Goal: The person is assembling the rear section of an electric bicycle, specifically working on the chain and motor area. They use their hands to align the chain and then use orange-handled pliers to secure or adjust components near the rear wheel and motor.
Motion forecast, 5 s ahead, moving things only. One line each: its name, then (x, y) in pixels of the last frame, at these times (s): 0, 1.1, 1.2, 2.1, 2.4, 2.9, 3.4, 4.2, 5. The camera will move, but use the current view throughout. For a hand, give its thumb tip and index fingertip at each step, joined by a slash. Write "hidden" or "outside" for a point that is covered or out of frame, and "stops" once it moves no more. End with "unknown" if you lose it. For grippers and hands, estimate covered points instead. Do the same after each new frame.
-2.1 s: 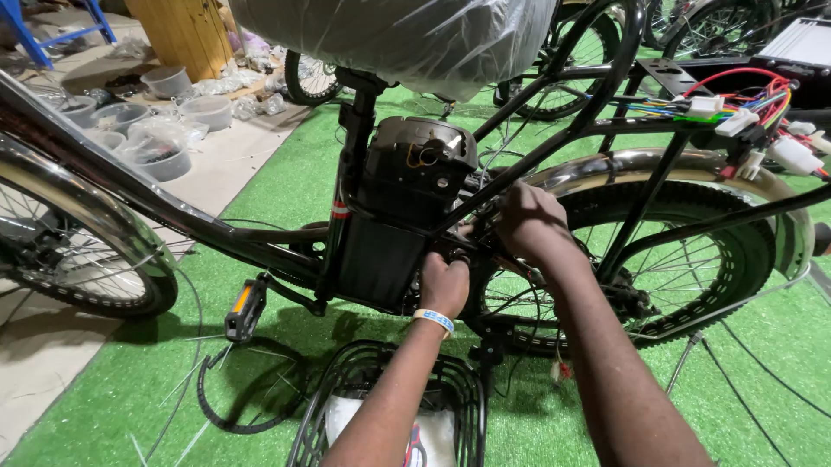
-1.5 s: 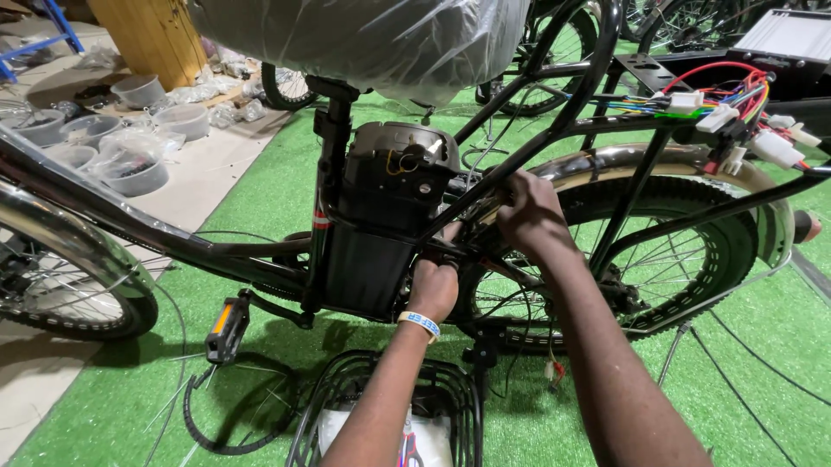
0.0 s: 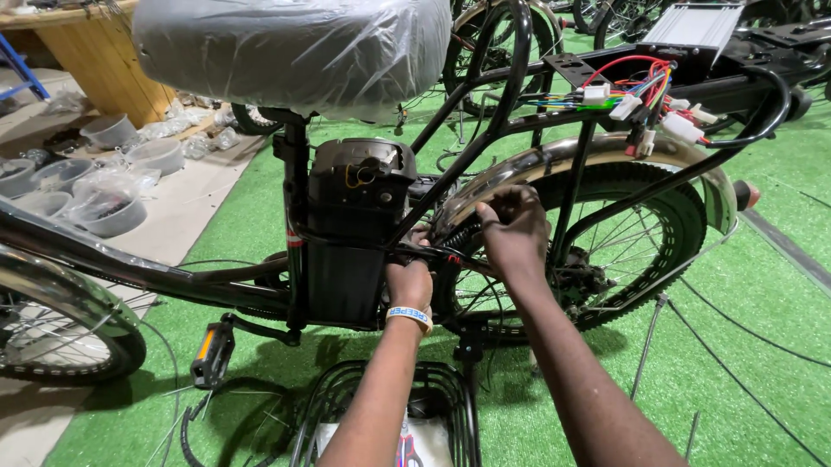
left hand: (425, 257)/(437, 225) (432, 268)/(433, 224) (434, 267)/(434, 224) (431, 271)/(440, 234) (429, 268)/(437, 233) (434, 257)/(437, 220) (430, 263)/(438, 227) (421, 268)/(420, 265) (432, 261)/(425, 266)
right hand: (480, 206)/(493, 195) (478, 219)/(484, 202) (481, 206)/(509, 197) (470, 208)/(473, 218) (459, 217)/(468, 225) (475, 201)/(479, 212) (460, 210)/(471, 210) (463, 229)/(478, 220) (462, 226)/(476, 218)

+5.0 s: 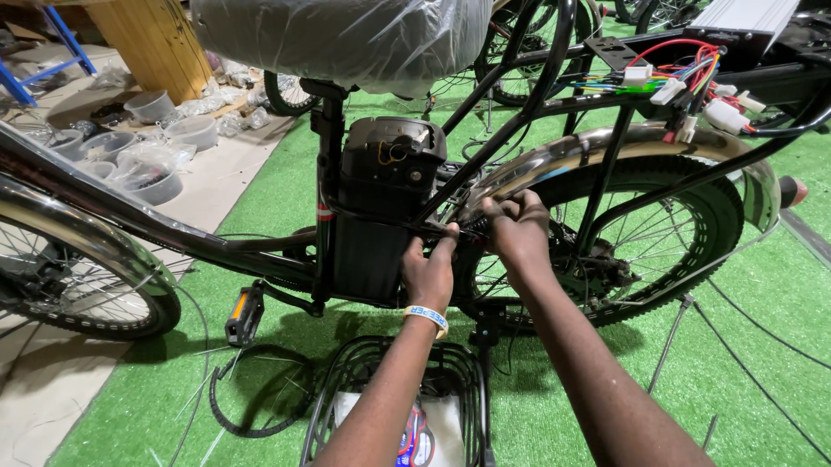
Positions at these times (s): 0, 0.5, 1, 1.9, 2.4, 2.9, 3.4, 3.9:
black spiral-wrapped cable bundle: (476, 226) (476, 226) (477, 226) (475, 227) (493, 214) (501, 217) stops
red-handled scissors: (421, 432) (421, 432) (421, 432) (421, 432) (421, 432) (421, 432) (408, 424) (400, 426)
left hand: (453, 235)/(445, 241) (460, 228)/(451, 226) (455, 236)/(450, 237) (461, 233)/(448, 235) (438, 256)/(431, 264) (412, 270)/(401, 271) (404, 278)/(402, 271) (406, 270)/(403, 262)
right hand: (485, 201)/(500, 194) (488, 202)/(500, 195) (485, 201)/(501, 195) (479, 209)/(496, 198) (468, 215)/(505, 193) (442, 258)/(465, 249) (401, 423)/(423, 419) (385, 443)/(419, 417)

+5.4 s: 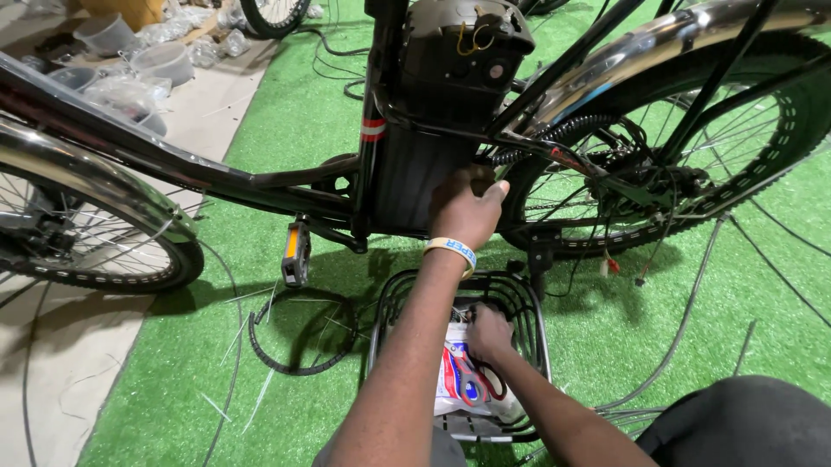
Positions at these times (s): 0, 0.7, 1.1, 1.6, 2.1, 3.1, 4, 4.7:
left hand: (506, 186)/(490, 182) (567, 193)/(554, 187) (574, 195)/(559, 192) (507, 228)/(499, 225) (459, 261)/(456, 268) (458, 265)/(448, 269) (477, 284)/(462, 265) (484, 285)/(468, 267)
right hand: (469, 321)/(473, 319) (479, 319)/(478, 312) (486, 309)/(485, 302) (499, 271)/(492, 273) (501, 257)/(504, 267) (505, 394)/(508, 388) (492, 389)/(506, 396) (496, 394)/(496, 392)

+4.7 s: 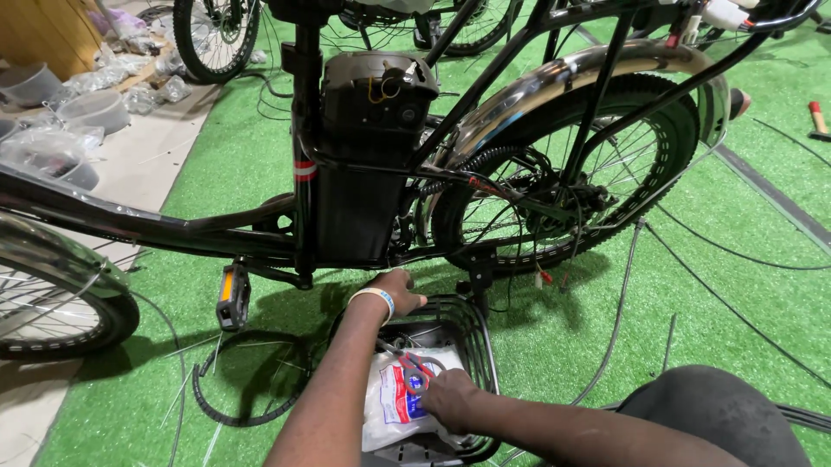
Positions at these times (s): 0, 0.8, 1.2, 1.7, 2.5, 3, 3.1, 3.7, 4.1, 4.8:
black spiral-wrapped cable bundle: (488, 156) (488, 156) (488, 156) (487, 157) (484, 155) (484, 160) (487, 148) (496, 93) (497, 93) (492, 104)
white plastic bag with red and blue label: (405, 396) (464, 343) stops
white zip tie: hidden (433, 270) (500, 218) hidden hidden hidden hidden hidden hidden hidden
left hand: (420, 305)/(407, 290) (422, 272)/(416, 285) (467, 225)/(475, 252) (456, 207)/(440, 200) (432, 163)/(438, 153) (443, 171)/(449, 162) (438, 184)/(438, 181) (481, 106)/(479, 60) (460, 125)/(480, 79) (483, 116)/(497, 83)
right hand: (442, 411)/(442, 410) (454, 287)/(458, 292) (517, 182)/(525, 181) (504, 165)/(520, 142) (528, 181)/(544, 130) (521, 171)/(528, 146) (521, 150)/(522, 133) (523, 76)/(530, 50) (523, 73)/(542, 39) (501, 98)/(492, 94)

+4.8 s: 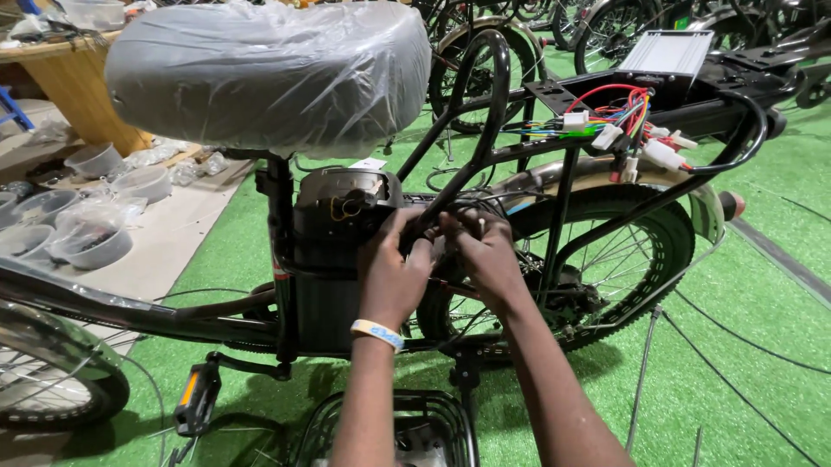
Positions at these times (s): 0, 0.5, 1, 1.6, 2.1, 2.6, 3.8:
black spiral-wrapped cable bundle: (467, 208) (464, 216) (459, 219) (459, 240) (467, 258) (464, 245) (462, 245)
white zip tie: hidden hidden (483, 245) (422, 312) hidden hidden hidden
left hand: (425, 251)/(439, 219) (425, 247)/(442, 231) (428, 247)/(438, 232) (428, 247)/(437, 229) (417, 265)/(418, 264) (398, 243)/(401, 211) (407, 251)/(405, 219)
right hand: (447, 230)/(441, 224) (443, 237)/(439, 237) (453, 237)/(453, 254) (492, 220)/(490, 242) (525, 255)/(522, 266) (463, 248)/(477, 245) (451, 256)/(454, 271)

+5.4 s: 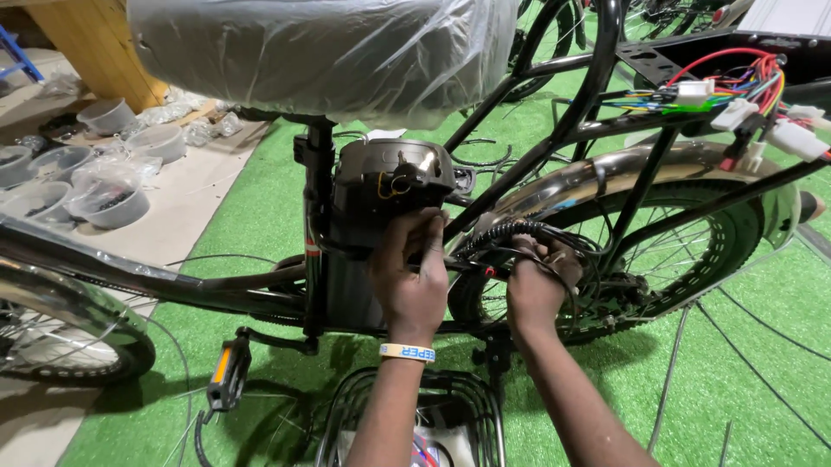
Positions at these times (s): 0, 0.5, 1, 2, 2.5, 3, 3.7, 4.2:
white plastic bag with red and blue label: (439, 449) (439, 449) outside (450, 454) outside outside outside outside
orange-handled pliers: hidden hidden hidden outside (403, 447) outside (385, 367) (506, 324)
left hand: (441, 223)/(442, 215) (440, 312)/(443, 306) outside/(366, 461) (380, 441)/(387, 426) (384, 431)/(384, 422) (384, 416)/(383, 409) (362, 357)/(360, 350) (464, 311)/(476, 285)
right hand: (517, 246)/(525, 250) (479, 296)/(492, 304) (421, 450)/(434, 424) (444, 406)/(450, 375) (435, 439)/(430, 390) outside/(439, 425) (432, 393)/(435, 341) (505, 352)/(521, 345)

